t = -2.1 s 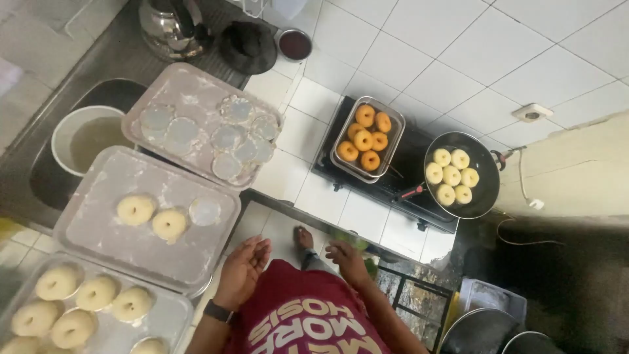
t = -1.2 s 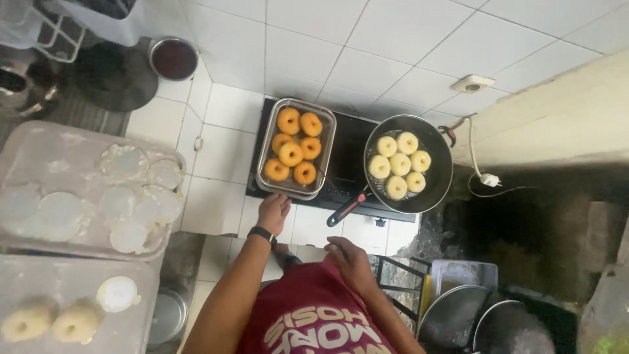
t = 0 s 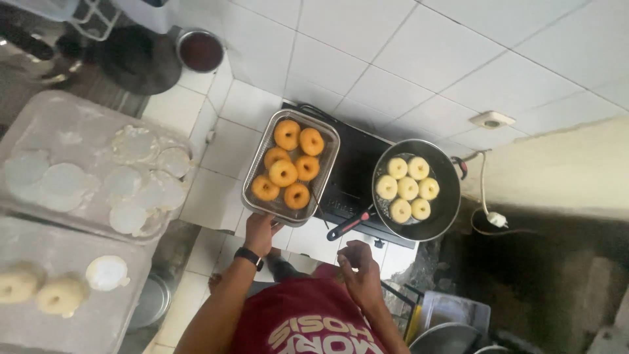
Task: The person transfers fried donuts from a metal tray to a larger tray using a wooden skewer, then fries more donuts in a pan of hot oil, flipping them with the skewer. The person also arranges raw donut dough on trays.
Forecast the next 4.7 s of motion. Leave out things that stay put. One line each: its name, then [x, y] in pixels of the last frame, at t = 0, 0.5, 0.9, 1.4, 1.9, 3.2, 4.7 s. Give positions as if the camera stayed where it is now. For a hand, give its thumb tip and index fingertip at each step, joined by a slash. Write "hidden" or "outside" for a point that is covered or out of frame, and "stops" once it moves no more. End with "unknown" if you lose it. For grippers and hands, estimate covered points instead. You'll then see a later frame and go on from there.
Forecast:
metal tray with mesh strainer: [291, 166] [200, 233] outside outside outside outside outside
wooden skewer: [322, 214] [260, 259] [194, 327] outside outside outside outside
fried donut: [312, 142] [215, 190] [109, 321] outside outside outside outside
fried donut: [287, 134] [183, 191] [75, 341] outside outside outside outside
pale fried donut: [283, 173] [193, 244] outside outside outside outside outside
fried donut: [307, 168] [223, 223] [140, 348] outside outside outside outside
fried donut: [296, 197] [224, 262] outside outside outside outside outside
fried donut: [276, 158] [180, 225] outside outside outside outside outside
fried donut: [265, 188] [178, 268] outside outside outside outside outside
left hand: [280, 206]/[277, 202] [198, 289]/[205, 275] outside outside outside outside outside
right hand: [341, 257]/[347, 245] [270, 284]/[259, 278] outside/[190, 352] outside outside outside outside

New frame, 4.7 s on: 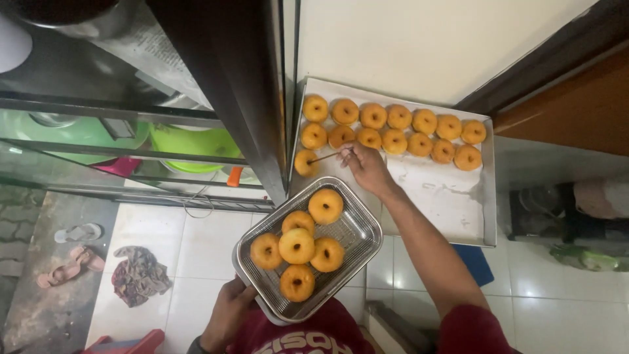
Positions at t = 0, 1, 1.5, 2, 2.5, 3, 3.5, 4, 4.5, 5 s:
metal tray with mesh strainer: [309, 250] [326, 243] [333, 245] [333, 250] [325, 249] [308, 256] [303, 257] [313, 250] [332, 240] [331, 238]
wooden skewer: [329, 155] [372, 210] [384, 216] [383, 215] [378, 204] [398, 179] [368, 169] [410, 209] [351, 257] [353, 255]
fried donut: [325, 206] [347, 202] [354, 207] [349, 206] [349, 188] [373, 169] [348, 165] stops
pale fried donut: [296, 246] [321, 239] [326, 241] [327, 246] [319, 244] [298, 255] [292, 256] [303, 249] [322, 238] [322, 240]
fried donut: [327, 255] [349, 249] [352, 251] [354, 255] [345, 253] [328, 260] [324, 261] [332, 256] [350, 247] [348, 244]
fried donut: [297, 283] [320, 275] [324, 276] [324, 281] [317, 279] [299, 291] [296, 291] [305, 286] [321, 274] [322, 272]
fried donut: [298, 224] [321, 218] [325, 221] [325, 225] [316, 224] [296, 233] [290, 235] [300, 229] [319, 219] [319, 218]
fried donut: [266, 251] [292, 244] [297, 245] [297, 249] [289, 249] [269, 261] [263, 264] [273, 256] [292, 244] [293, 243]
left hand: [263, 283]/[267, 285] [282, 275]/[292, 276] [286, 278]/[292, 277] [286, 282]/[288, 292] [278, 282]/[285, 279] [264, 294]/[271, 297] [262, 296]/[271, 297] [270, 290]/[277, 290] [283, 277]/[286, 284] [284, 277]/[277, 292]
right hand: [346, 153]/[340, 152] [389, 218]/[384, 211] [413, 225]/[404, 221] [406, 220]/[398, 218] [399, 210]/[398, 205] [418, 185]/[419, 185] [386, 174]/[379, 168] [424, 209]/[416, 206] [384, 279]/[378, 267] [387, 280]/[379, 269]

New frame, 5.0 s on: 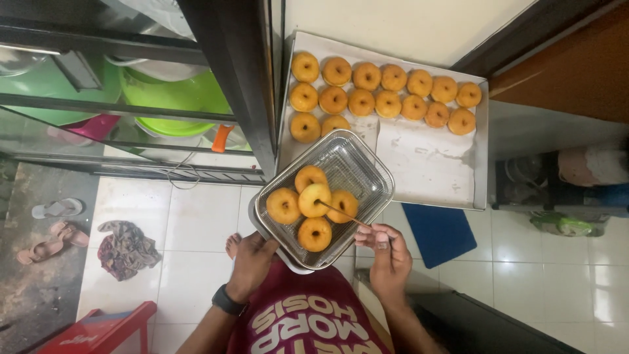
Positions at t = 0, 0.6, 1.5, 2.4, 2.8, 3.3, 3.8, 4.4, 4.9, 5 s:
metal tray with mesh strainer: [323, 201] [314, 200] [305, 204] [315, 204] [316, 205] [317, 204] [325, 200] [332, 200] [335, 203] [336, 203]
wooden skewer: [346, 215] [381, 200] [404, 143] [390, 128] [389, 129] [406, 139] [381, 205] [378, 213] stops
pale fried donut: [314, 200] [346, 177] [377, 132] [368, 126] stops
fried donut: [341, 206] [333, 205] [324, 208] [334, 209] [334, 211] [335, 209] [343, 207] stops
fried donut: [314, 234] [306, 233] [301, 238] [309, 237] [310, 239] [310, 238] [317, 235] [322, 234] stops
fried donut: [311, 180] [301, 182] [293, 186] [304, 187] [304, 187] [304, 186] [314, 183] [320, 182] [324, 185] [325, 185]
fried donut: [284, 206] [275, 206] [266, 212] [277, 210] [277, 211] [277, 211] [286, 206] [292, 205] stops
left hand: [276, 240]/[269, 254] [270, 238]/[278, 235] [264, 244]/[272, 250] [276, 240]/[283, 240] [275, 242]/[283, 242] [272, 243]/[279, 253] [278, 238]/[284, 232] [286, 239]/[285, 253] [288, 239]/[291, 250] [288, 237]/[291, 247]
right hand: [380, 239]/[373, 228] [406, 213]/[403, 208] [431, 151]/[425, 150] [407, 128]/[403, 128] [408, 126]/[404, 128] [438, 144]/[435, 143] [416, 210]/[409, 208] [412, 223]/[402, 218] [412, 222]/[400, 220] [416, 217]/[408, 220]

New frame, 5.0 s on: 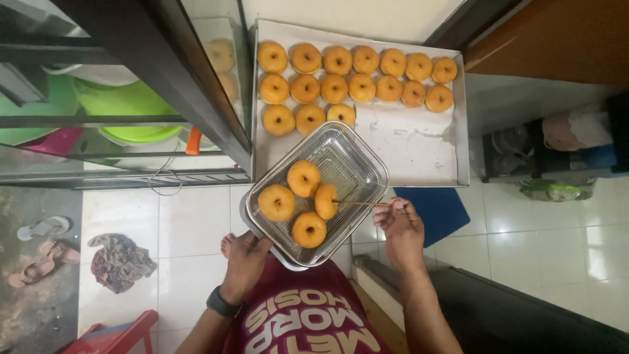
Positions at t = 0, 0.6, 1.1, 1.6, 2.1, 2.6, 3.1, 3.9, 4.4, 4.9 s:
metal tray with mesh strainer: [316, 195] [301, 195] [304, 196] [307, 195] [310, 193] [322, 188] [326, 191] stops
wooden skewer: [363, 203] [416, 161] [402, 120] [393, 106] [420, 126] [350, 212] [344, 216] [345, 223] stops
fried donut: [326, 201] [385, 146] [377, 115] [369, 115] stops
fried donut: [309, 230] [296, 230] [300, 230] [302, 230] [303, 226] [313, 222] [315, 227] [314, 224] [315, 222] [310, 227]
fried donut: [304, 178] [288, 181] [291, 179] [294, 178] [297, 177] [307, 172] [315, 173] stops
fried donut: [276, 203] [262, 206] [265, 205] [268, 204] [270, 201] [280, 195] [287, 197] stops
left hand: [271, 235]/[275, 244] [261, 238]/[274, 233] [263, 236]/[274, 242] [264, 238]/[270, 246] [265, 234]/[276, 233] [276, 226]/[284, 231] [278, 231]/[285, 235] [284, 228]/[289, 236] [288, 225]/[295, 230] [288, 226]/[294, 232]
right hand: [398, 201]/[390, 205] [445, 173]/[441, 172] [433, 126]/[426, 124] [420, 94]/[414, 94] [457, 125]/[446, 127] [394, 206]/[379, 206] [380, 202]/[367, 208] [387, 217]/[373, 219] [384, 221]/[369, 223] [378, 216]/[366, 219]

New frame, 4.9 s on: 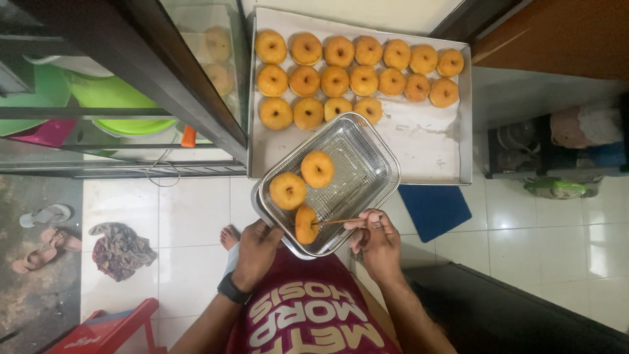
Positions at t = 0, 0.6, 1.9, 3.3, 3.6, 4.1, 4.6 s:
metal tray with mesh strainer: [327, 186] [316, 188] [320, 190] [320, 195] [312, 195] stops
wooden skewer: [341, 221] [400, 186] [350, 176] [369, 175] [445, 146] [448, 127] [452, 116]
fried donut: [306, 224] [369, 181] [395, 111] stops
fried donut: [316, 169] [306, 171] [310, 172] [340, 164] [427, 129] [421, 116] [419, 118]
fried donut: [287, 191] [275, 194] [279, 194] [283, 198] [272, 199] stops
left hand: [283, 223]/[289, 228] [269, 231]/[274, 235] [271, 231]/[275, 241] [274, 234]/[277, 242] [264, 237]/[269, 239] [262, 240]/[269, 244] [264, 236]/[271, 239]
right hand: [375, 214]/[363, 217] [438, 190]/[430, 193] [388, 192]/[382, 182] [400, 177]/[392, 178] [476, 169]/[469, 165] [470, 132]/[466, 136] [474, 132]/[468, 128]

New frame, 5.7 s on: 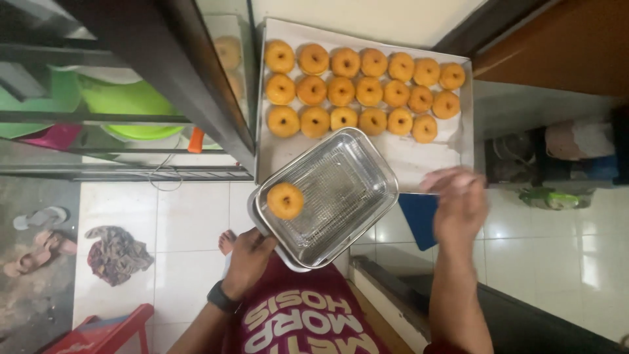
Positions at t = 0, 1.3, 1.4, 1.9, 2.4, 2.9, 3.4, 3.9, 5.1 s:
metal tray with mesh strainer: [324, 199] [336, 213] [335, 214] [335, 213] [330, 209] [338, 208] [331, 209] [320, 209] [263, 232]
wooden skewer: [418, 187] [315, 203] [314, 204] [316, 209] [308, 220] [319, 217] [371, 199] [476, 157] [350, 189]
fried donut: [285, 201] [294, 213] [293, 213] [288, 214] [283, 212] [294, 208] [330, 203] [457, 141] [428, 144]
left hand: [276, 235]/[282, 238] [284, 246]/[286, 256] [284, 247]/[287, 257] [283, 247]/[285, 257] [284, 238]/[288, 249] [283, 242]/[286, 252] [283, 242]/[285, 252] [269, 246]/[276, 251] [204, 270]/[214, 280]
right hand: [460, 179]/[442, 184] [342, 191]/[336, 199] [345, 191]/[337, 198] [347, 203]/[339, 210] [331, 228]/[327, 236] [348, 230]/[336, 227] [405, 193]/[394, 192] [528, 186]/[507, 177] [408, 172]/[399, 181]

